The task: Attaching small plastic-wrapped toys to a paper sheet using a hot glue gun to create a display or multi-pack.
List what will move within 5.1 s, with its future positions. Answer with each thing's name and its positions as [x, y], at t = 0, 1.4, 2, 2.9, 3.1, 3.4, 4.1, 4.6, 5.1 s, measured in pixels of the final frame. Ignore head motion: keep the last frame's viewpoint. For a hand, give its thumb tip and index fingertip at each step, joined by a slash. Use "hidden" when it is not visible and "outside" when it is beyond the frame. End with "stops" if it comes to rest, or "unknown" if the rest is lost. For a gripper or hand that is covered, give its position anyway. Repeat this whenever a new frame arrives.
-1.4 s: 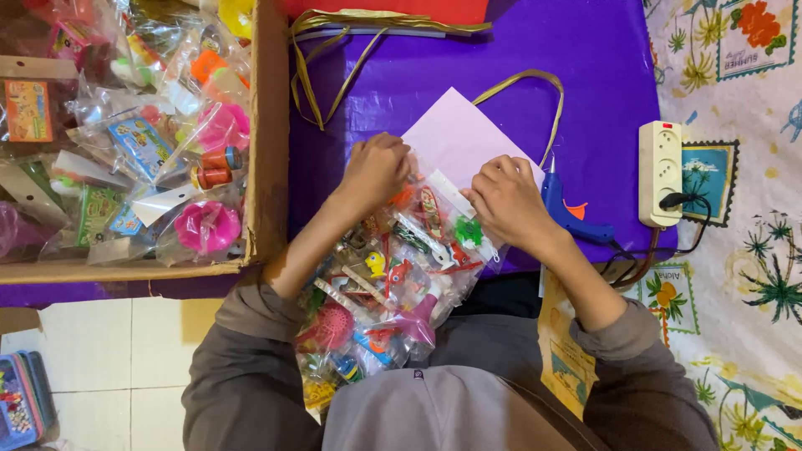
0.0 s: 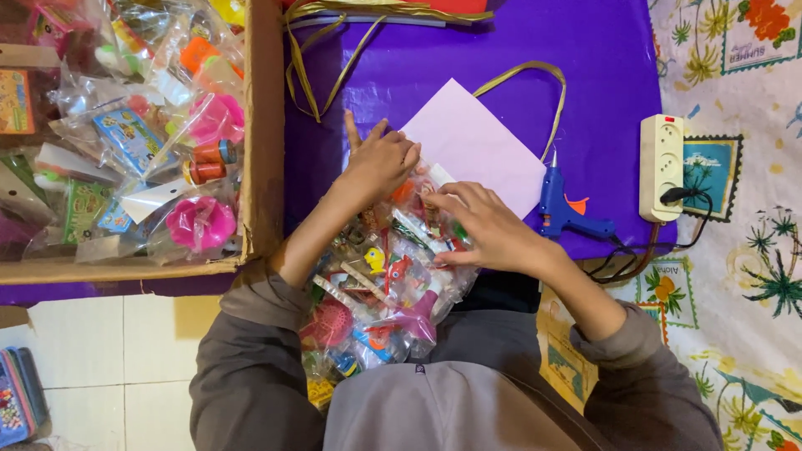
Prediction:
pink paper sheet with attached toys: [403, 251] [402, 255] [402, 252] [403, 251] [404, 253] [395, 260] [380, 260] stops
cardboard box of toys: [129, 138] [129, 138] [129, 138] [129, 138] [129, 138] [129, 138] [148, 108] [162, 123] [160, 125]
red spool-shaped toy in plastic wrap: [208, 162] [208, 162] [208, 162] [208, 162] [208, 162] [208, 162] [184, 146] [166, 135] hidden
pink toy trumpet in plastic wrap: [215, 120] [215, 120] [215, 120] [215, 120] [215, 120] [215, 120] [175, 140] [124, 123] [38, 94]
left hand: [419, 146]/[413, 149] [416, 156]/[412, 148] [412, 159]/[412, 152] [411, 160]/[411, 150] [408, 177]/[408, 164] [368, 212]/[368, 188] [139, 239]/[166, 256] [137, 264]/[169, 281] [94, 295]/[155, 283]
right hand: [437, 261]/[426, 200] [452, 193]/[440, 185] [464, 187]/[440, 177] [467, 191]/[455, 190] [461, 193]/[461, 193] [401, 184]/[400, 178] [207, 182]/[140, 147] [176, 154]/[133, 118] [231, 255]/[124, 245]

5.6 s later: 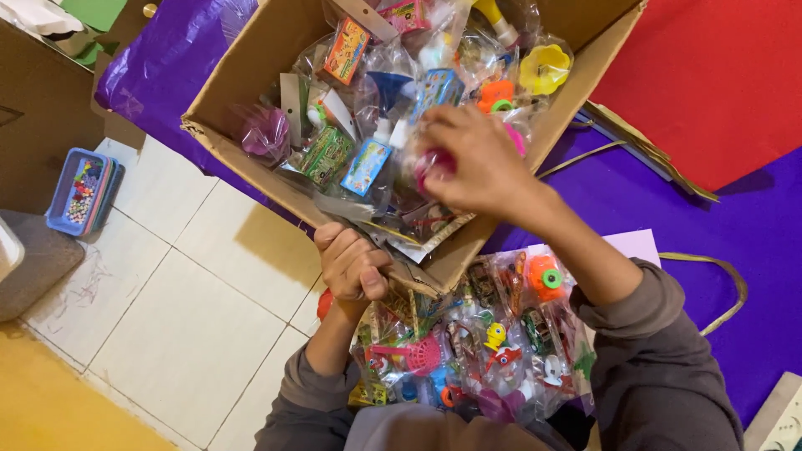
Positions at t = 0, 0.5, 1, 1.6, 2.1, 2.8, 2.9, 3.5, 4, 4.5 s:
black toy car in plastic wrap: hidden hidden hidden hidden hidden [458, 43] [458, 43] [458, 43] [459, 58] [459, 75]
cardboard box of toys: [401, 110] [397, 116] [392, 120] [395, 116] [405, 97] [396, 96] [396, 93] [393, 90] [387, 86] [381, 83]
magenta round toy in plastic wrap: [434, 168] [446, 172] [414, 213] [417, 246] stops
red spool-shaped toy in plastic wrap: hidden hidden [435, 188] [436, 233] stops
pink toy trumpet in plastic wrap: [511, 140] [511, 140] [511, 140] [511, 140] [469, 209] [468, 190] stops
blue box toy in plastic wrap: [436, 94] [441, 106] [441, 106] [441, 106] [385, 194] [397, 169] stops
left hand: [364, 268]/[381, 269] [369, 276]/[385, 268] stops
right hand: [429, 178]/[420, 152] [447, 178]/[428, 157] [442, 208]/[399, 187] [472, 128]/[436, 94] [380, 185]/[379, 165] [445, 103]/[449, 89] [448, 96]/[450, 85] [450, 103]/[444, 96] [453, 102]/[449, 92] [452, 101]/[465, 59]

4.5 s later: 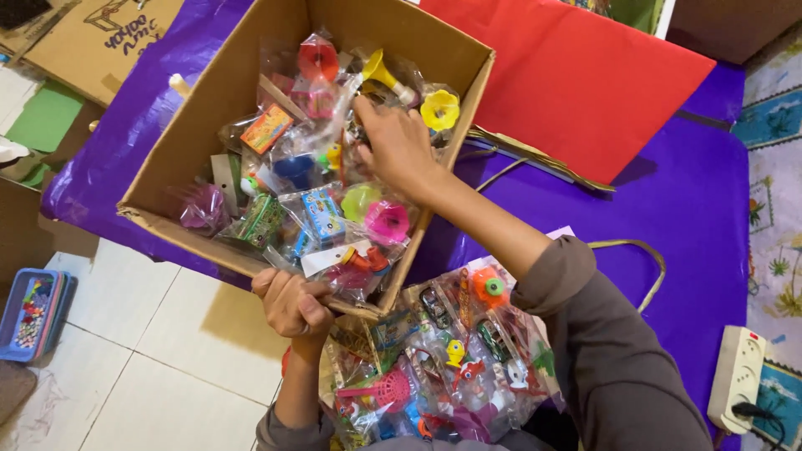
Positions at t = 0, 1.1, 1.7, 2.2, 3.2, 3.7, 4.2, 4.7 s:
pink paper sheet with attached toys: [461, 348] [461, 348] [461, 348] [461, 348] [496, 337] [545, 302] [546, 279] [529, 280]
blue hot glue gun: hidden [682, 439] [653, 395] [640, 374] [678, 341] [716, 353] [663, 351] [682, 355]
black toy car in plastic wrap: [363, 128] [556, 324] [513, 320] [275, 414] [376, 435] hidden hidden hidden
left hand: [310, 303]/[327, 300] [552, 324]/[554, 304] [503, 306]/[509, 302] [307, 375]/[310, 366] [406, 402]/[408, 375] [467, 310]/[452, 299] [473, 246]/[461, 246] [463, 245]/[435, 256]
right hand: [361, 149]/[361, 114] [559, 352]/[548, 293] [617, 344]/[619, 303] [640, 405]/[652, 358] [652, 354]/[678, 346] [669, 358]/[697, 344] [632, 373]/[656, 340] [654, 361]/[660, 339]

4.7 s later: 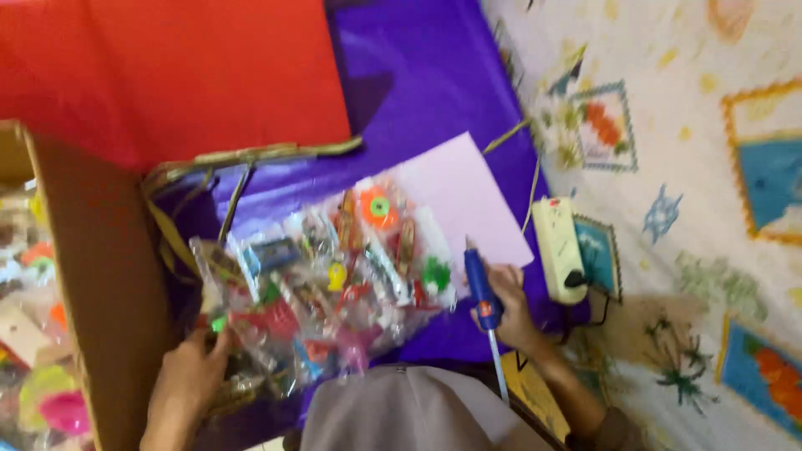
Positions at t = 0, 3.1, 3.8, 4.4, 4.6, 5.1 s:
blue hot glue gun: [482, 291] [457, 259] [496, 249] [527, 246] [520, 257] [524, 235]
black toy car in plastic wrap: hidden [412, 270] [436, 258] [450, 261] [453, 279] [361, 163]
right hand: [468, 307]/[468, 275] [431, 274]/[441, 264] [461, 260]/[477, 251] [473, 262]/[494, 243] [465, 275]/[484, 259] [495, 242]/[493, 232]

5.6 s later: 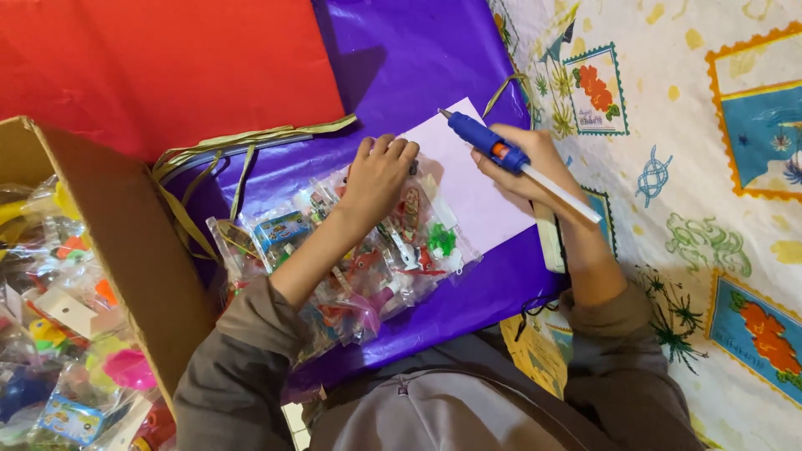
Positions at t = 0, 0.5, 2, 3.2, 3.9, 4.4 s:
blue hot glue gun: [486, 142] [462, 137] [473, 138] [457, 143] stops
black toy car in plastic wrap: [409, 167] [393, 147] [421, 182] [409, 173] stops
left hand: [399, 172]/[412, 154] [404, 160]/[409, 141] [421, 160]/[414, 150] [410, 171]/[408, 165] stops
right hand: [473, 166]/[480, 161] [458, 155]/[467, 156] [433, 176]/[449, 156] [463, 163]/[464, 151] [466, 166]/[460, 145] [469, 167]/[458, 144]

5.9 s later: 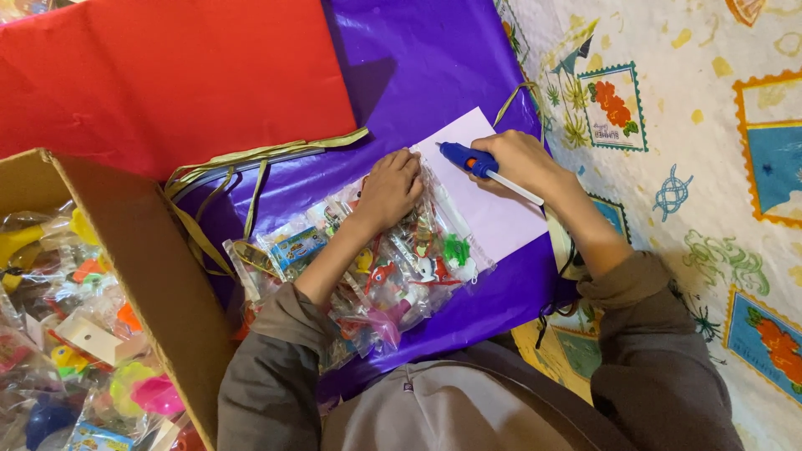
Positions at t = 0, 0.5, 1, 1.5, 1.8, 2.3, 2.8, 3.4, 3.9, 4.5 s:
blue hot glue gun: [470, 159] [470, 163] [471, 165] [473, 171] [484, 174] [483, 162] [475, 165] [472, 170] [505, 171] [517, 168]
black toy car in plastic wrap: [419, 183] [421, 185] [422, 186] [422, 188] [410, 205] [426, 172] [431, 179] stops
left hand: [420, 180]/[415, 176] [421, 180]/[417, 176] [422, 180]/[416, 177] [422, 180]/[417, 175] [420, 177]/[417, 173] [428, 142]/[425, 144] [430, 150]/[425, 139] [433, 157]/[426, 153] [433, 158]/[426, 148] [431, 156]/[426, 146]
right hand: [481, 182]/[471, 159] [481, 184]/[484, 172] [484, 179]/[494, 179] [489, 191]/[494, 185] [498, 202]/[488, 170] [466, 183]/[475, 179] [464, 184]/[470, 178] [459, 184]/[469, 182] [491, 184]/[482, 177] [503, 195]/[491, 178]

